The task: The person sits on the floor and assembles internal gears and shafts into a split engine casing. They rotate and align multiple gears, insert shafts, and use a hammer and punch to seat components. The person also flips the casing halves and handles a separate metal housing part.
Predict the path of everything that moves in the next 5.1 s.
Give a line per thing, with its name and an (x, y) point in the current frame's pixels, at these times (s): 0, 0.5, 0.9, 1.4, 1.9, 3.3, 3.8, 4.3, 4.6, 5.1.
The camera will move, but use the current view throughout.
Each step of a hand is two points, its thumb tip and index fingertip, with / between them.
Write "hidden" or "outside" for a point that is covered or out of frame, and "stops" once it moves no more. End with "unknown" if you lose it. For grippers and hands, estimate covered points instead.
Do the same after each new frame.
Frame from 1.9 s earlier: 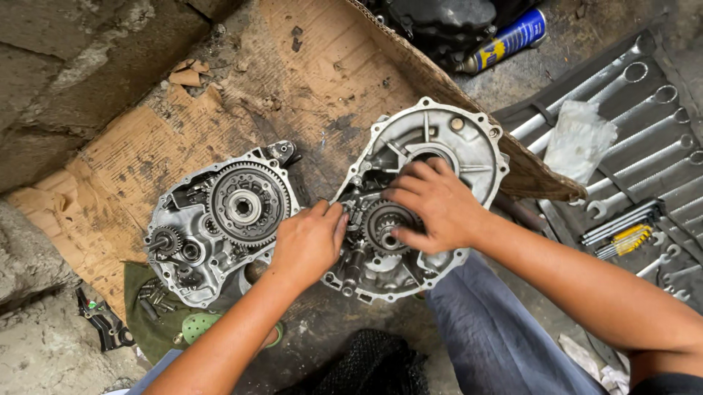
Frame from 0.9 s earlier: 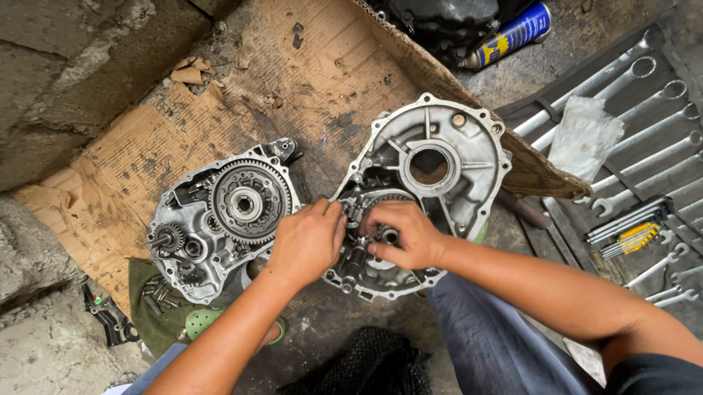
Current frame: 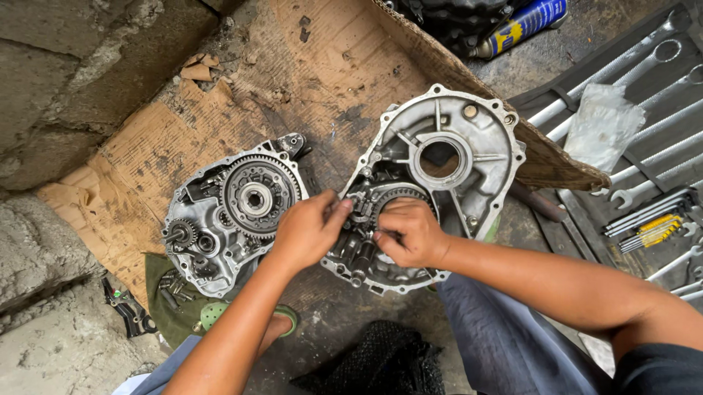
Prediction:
long geared transmission shaft: (362, 260) (362, 260) (362, 260) (362, 260) hidden (364, 230) (365, 233) (361, 233) (364, 227) (368, 216)
left hand: (344, 202)/(333, 210) (349, 221)/(343, 207) (353, 209)/(350, 200) (352, 208)/(350, 196) (313, 221)/(309, 203) (376, 213)/(362, 162) (376, 197)/(373, 155) (369, 205)/(372, 157) (366, 218)/(367, 177) (189, 207)/(170, 193)
right hand: (378, 236)/(395, 236) (377, 208)/(381, 201) (374, 204)/(378, 200) (373, 201)/(379, 194) (431, 167)/(436, 158) (408, 163)/(404, 203) (401, 172)/(396, 211) (387, 180)/(388, 214) (375, 179)/(375, 154) (383, 159)/(388, 195)

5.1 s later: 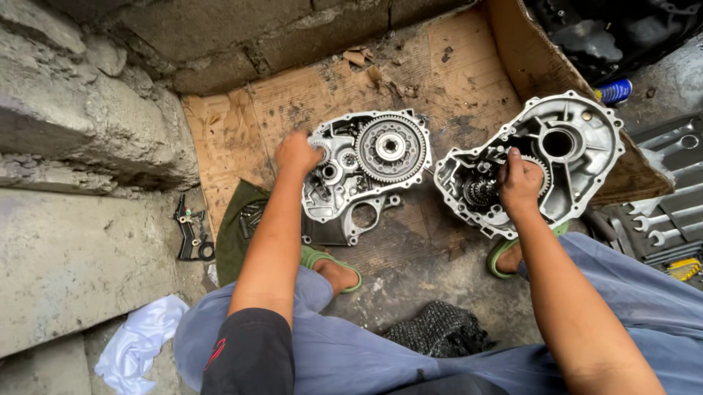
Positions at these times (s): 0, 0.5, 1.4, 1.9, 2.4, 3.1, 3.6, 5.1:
small steel idler gear: (320, 154) (320, 154) (339, 150) (350, 161) (351, 162) (351, 165) (361, 146) (512, 207)
short steel pin shaft: (319, 153) (316, 150) (343, 133) (317, 141) (322, 141) (316, 139) (314, 145) (483, 203)
long geared transmission shaft: (491, 187) (492, 188) (490, 186) (510, 181) stops
left hand: (324, 149)/(312, 134) (323, 147)/(316, 144) (343, 123)/(336, 121) (318, 136)/(310, 132) (325, 139)/(319, 136) (321, 140)/(315, 132) (328, 146)/(320, 138) (491, 202)/(484, 190)
right hand: (514, 147)/(505, 179) (513, 149)/(504, 181) (501, 148)/(492, 172) (377, 190)/(376, 170) (363, 169)/(355, 165) (355, 155)/(350, 159) (345, 151)/(360, 136) (504, 221)/(519, 196)

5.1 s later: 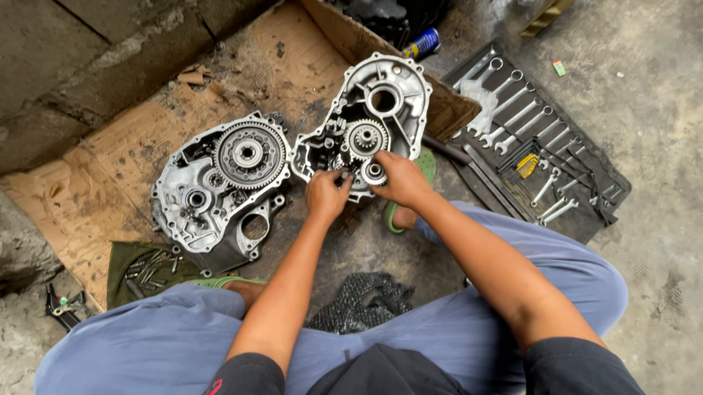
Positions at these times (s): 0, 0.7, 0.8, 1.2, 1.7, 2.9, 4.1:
short steel pin shaft: (342, 179) (350, 174) (350, 172) (346, 158) (356, 164) (358, 172) hidden
left hand: (355, 174)/(347, 166) (364, 169)/(355, 161) (363, 167)/(355, 159) (357, 158)/(348, 151) (367, 164)/(359, 154) (360, 172)/(364, 161) (362, 183)/(360, 180)
right hand: (373, 187)/(376, 160) (380, 185)/(383, 161) (380, 185)/(384, 162) (372, 182)/(377, 158) (362, 179)/(366, 156) stops

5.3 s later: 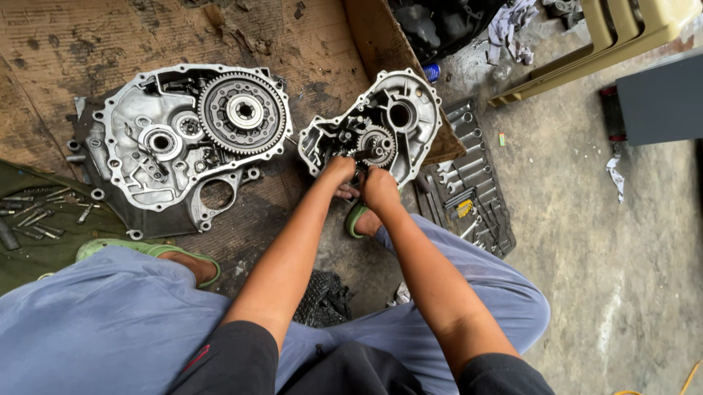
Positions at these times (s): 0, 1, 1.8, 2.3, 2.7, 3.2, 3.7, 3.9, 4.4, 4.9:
left hand: (356, 160)/(362, 169) (308, 120)/(332, 145) (372, 170)/(379, 180) (366, 163)/(375, 172) (365, 164)/(372, 169) (368, 160)/(375, 168) (335, 131)/(338, 139) (296, 106)/(304, 105) outside (106, 115)/(106, 90)
right hand: (355, 167)/(365, 170) (369, 172)/(379, 173) (367, 175)/(369, 172) (365, 171)/(368, 168) (360, 176)/(366, 164) (365, 171)/(375, 170) (364, 172)/(368, 168) (356, 166)/(363, 160) (378, 113)/(359, 129) (383, 114)/(365, 141)

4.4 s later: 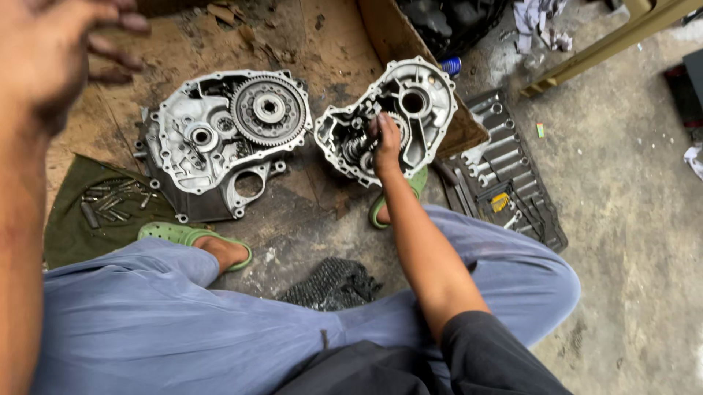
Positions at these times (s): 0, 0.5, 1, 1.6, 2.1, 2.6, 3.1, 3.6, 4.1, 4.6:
left hand: (104, 10)/(122, 5) (152, 102)/(155, 87) (127, 90)/(135, 76) (115, 78)/(123, 64) (138, 75)/(145, 56) (132, 73)/(136, 53) (123, 74)/(126, 57) (141, 73)/(137, 54) (131, 68)/(126, 48) (124, 80)/(119, 61)
right hand: (385, 102)/(371, 120) (392, 103)/(378, 132) (376, 114)/(380, 142) (357, 133)/(367, 148) (365, 115)/(363, 133) (357, 125)/(363, 137) (355, 131)/(361, 144) (363, 118)/(368, 131) (355, 131)/(363, 147) (362, 119)/(362, 137)

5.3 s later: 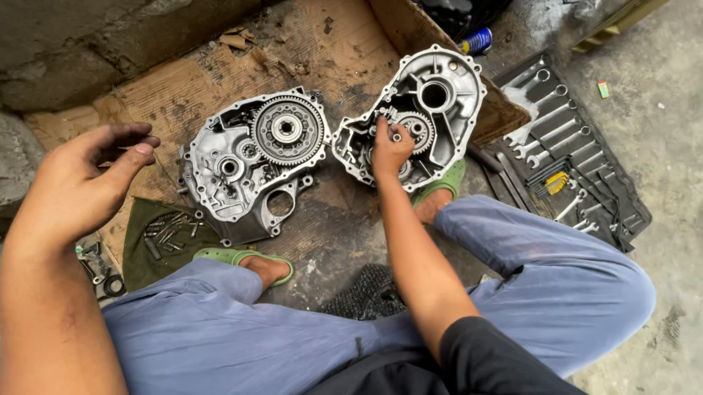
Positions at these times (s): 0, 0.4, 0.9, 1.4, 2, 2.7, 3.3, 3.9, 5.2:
left hand: (149, 150)/(145, 129) (156, 145)/(154, 125) (164, 161)/(162, 142) (147, 209)/(136, 178) (146, 218)/(138, 185) (136, 230)/(124, 192) (139, 198)/(135, 178) (200, 133)/(204, 145) (185, 148)/(186, 151)
right hand: (382, 116)/(385, 132) (375, 138)/(384, 146) (379, 140)/(389, 149) (408, 140)/(409, 149) (398, 140)/(413, 156) (399, 144)/(412, 155) (385, 139)/(395, 147) (358, 122)/(368, 123) (358, 120)/(369, 121)

